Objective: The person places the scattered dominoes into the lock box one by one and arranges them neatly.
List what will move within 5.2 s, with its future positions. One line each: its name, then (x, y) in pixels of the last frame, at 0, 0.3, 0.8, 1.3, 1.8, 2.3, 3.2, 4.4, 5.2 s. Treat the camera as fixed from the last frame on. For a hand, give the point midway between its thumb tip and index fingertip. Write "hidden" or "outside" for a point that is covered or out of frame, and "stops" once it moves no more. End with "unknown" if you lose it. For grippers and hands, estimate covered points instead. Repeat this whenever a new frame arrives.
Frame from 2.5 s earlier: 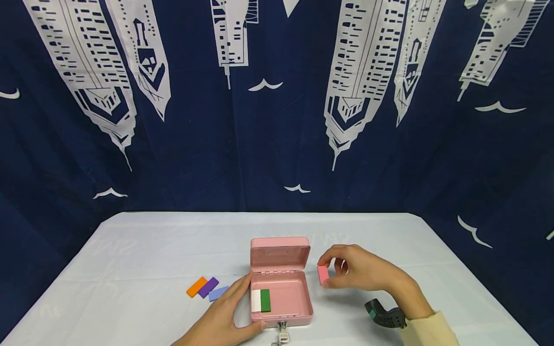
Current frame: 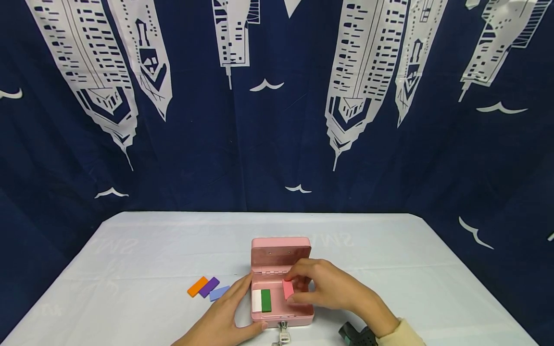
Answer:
pink domino: (288, 289) (284, 290) (279, 295) (276, 298) stops
right hand: (293, 292) (288, 292) (282, 296) (281, 301) (280, 302) (279, 302) (278, 302) (299, 285) (307, 289)

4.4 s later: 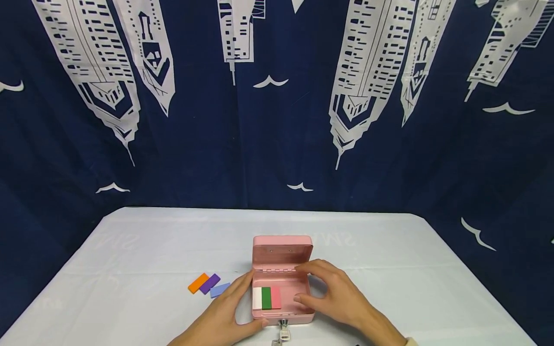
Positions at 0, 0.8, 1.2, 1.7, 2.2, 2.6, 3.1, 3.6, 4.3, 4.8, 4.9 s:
left hand: (269, 291) (269, 291) (269, 292) (269, 292) (269, 292) (269, 292) (269, 291) (266, 288) (241, 281) (219, 278) (216, 279)

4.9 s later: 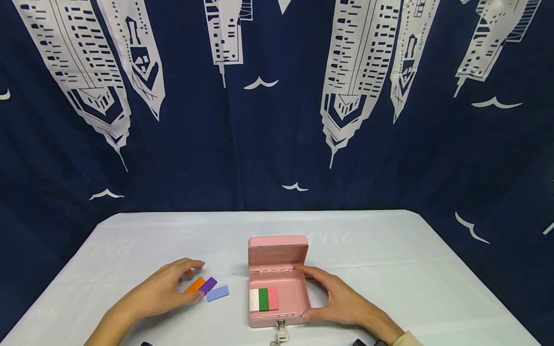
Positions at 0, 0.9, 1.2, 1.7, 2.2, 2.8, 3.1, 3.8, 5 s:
orange domino: (195, 285) (195, 287) (197, 289) (201, 289) (201, 289) (203, 288) (205, 284) (222, 283) (248, 294)
left hand: (211, 282) (202, 290) (206, 293) (209, 293) (209, 292) (210, 291) (213, 287) (231, 286) (256, 295)

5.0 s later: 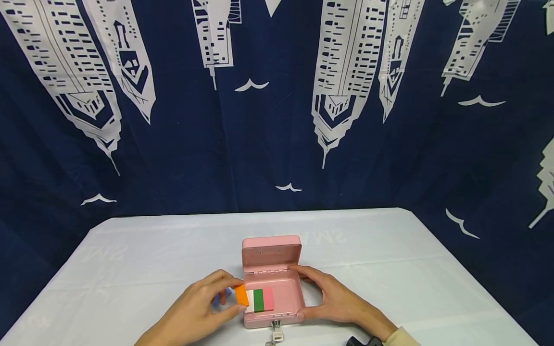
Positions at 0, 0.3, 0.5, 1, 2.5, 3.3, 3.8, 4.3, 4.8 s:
orange domino: (241, 295) (246, 291) (251, 289) (264, 287) (287, 290) (297, 295) stops
left hand: (250, 296) (256, 292) (260, 290) (271, 289) (295, 289) (304, 295) stops

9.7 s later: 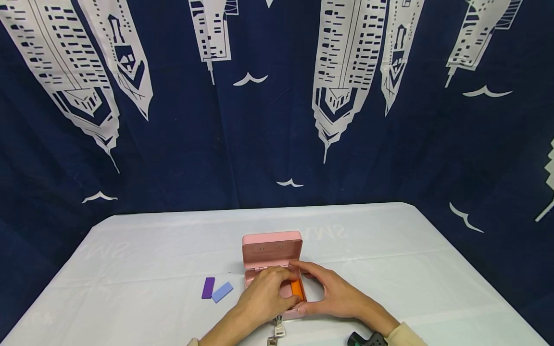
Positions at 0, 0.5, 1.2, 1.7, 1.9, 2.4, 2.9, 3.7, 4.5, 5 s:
left hand: (305, 289) (304, 288) (304, 286) (301, 285) (298, 282) (289, 285) (272, 278) (252, 267) (239, 264) (226, 271)

